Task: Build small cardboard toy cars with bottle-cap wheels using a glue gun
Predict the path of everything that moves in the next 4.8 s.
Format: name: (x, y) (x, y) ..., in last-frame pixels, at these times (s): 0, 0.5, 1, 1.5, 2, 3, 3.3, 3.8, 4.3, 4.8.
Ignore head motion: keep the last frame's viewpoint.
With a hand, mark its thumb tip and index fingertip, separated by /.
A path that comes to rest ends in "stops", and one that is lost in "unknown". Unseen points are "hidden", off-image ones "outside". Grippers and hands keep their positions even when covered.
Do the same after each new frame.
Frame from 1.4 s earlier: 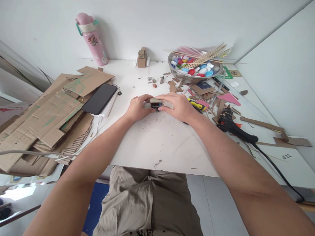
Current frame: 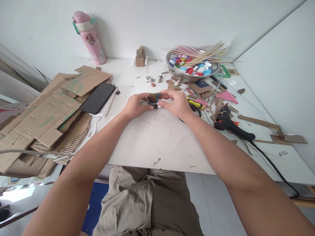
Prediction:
cardboard strip with green and blue print: (154, 98) (154, 96) (156, 97) (159, 97) (160, 89) (159, 98) (158, 98) (156, 97) (158, 98) (162, 106)
left hand: (153, 108)/(155, 98) (152, 108)/(152, 97) (151, 105)/(147, 96) (153, 108)/(150, 97) (156, 102)/(150, 84) (157, 97)/(149, 97) (153, 97)/(148, 98) (152, 96)/(146, 97) (152, 94)/(145, 96) (157, 90)/(161, 104)
right hand: (153, 103)/(152, 97) (155, 102)/(151, 95) (156, 101)/(150, 98) (154, 98)/(151, 100) (156, 87)/(157, 86) (154, 99)/(153, 96) (154, 98)/(153, 96) (153, 98)/(154, 96) (155, 97)/(157, 96) (157, 98)/(158, 100)

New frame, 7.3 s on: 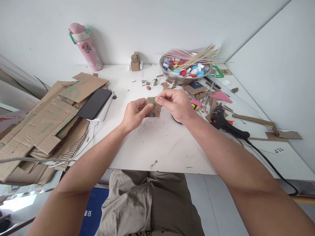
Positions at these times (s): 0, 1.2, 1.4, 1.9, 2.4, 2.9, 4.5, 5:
cardboard strip with green and blue print: (154, 107) (151, 106) (154, 101) (161, 98) (159, 99) (161, 123) (158, 115) (158, 115)
black hot glue gun: (225, 121) (225, 121) (225, 121) (225, 121) (225, 121) (225, 121) (225, 121) (202, 101)
left hand: (158, 103)/(148, 111) (151, 91)/(155, 103) (149, 88)/(152, 99) (149, 113)/(147, 106) (148, 112)/(149, 106) (146, 112)/(148, 104) stops
right hand: (147, 97)/(155, 105) (146, 109)/(153, 104) (151, 103)/(161, 97) (159, 100)/(167, 94) (158, 101)/(162, 98) (158, 121)/(161, 114) unknown

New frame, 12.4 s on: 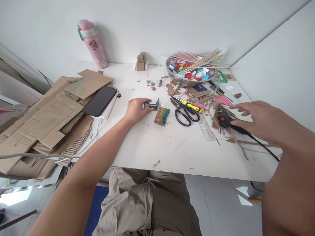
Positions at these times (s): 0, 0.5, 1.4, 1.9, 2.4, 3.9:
small cardboard toy car body with white wheels: (153, 106) (152, 106) (152, 106) (152, 106) (154, 105) (156, 99)
cardboard strip with green and blue print: (162, 116) (160, 110) (159, 110) (176, 90) (169, 97) (169, 89)
left hand: (149, 110)/(150, 104) (148, 100)/(145, 93) (162, 111)/(156, 117) (125, 68)/(135, 83) (148, 111)/(150, 105) (156, 102)/(152, 97)
right hand: (219, 117)/(217, 112) (159, 107)/(167, 106) (153, 114)/(155, 108) (168, 96)/(170, 91) (164, 101)/(162, 93) (163, 92)/(159, 83)

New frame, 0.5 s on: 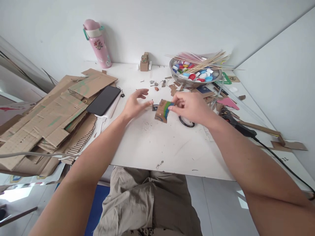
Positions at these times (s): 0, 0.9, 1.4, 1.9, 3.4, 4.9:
small cardboard toy car body with white wheels: (155, 107) (155, 107) (155, 107) (157, 106) (160, 99) (158, 98)
cardboard strip with green and blue print: (163, 111) (164, 111) (181, 91) (173, 98) (174, 90) (164, 101)
left hand: (151, 101)/(148, 93) (165, 112)/(160, 117) (130, 68)/(139, 83) (150, 111)/(152, 105) (159, 103)/(155, 97) (159, 99)/(156, 98)
right hand: (163, 108)/(171, 107) (158, 114)/(159, 108) (173, 97)/(174, 92) (168, 101)/(166, 94) (167, 93)/(163, 84) (162, 101)/(153, 85)

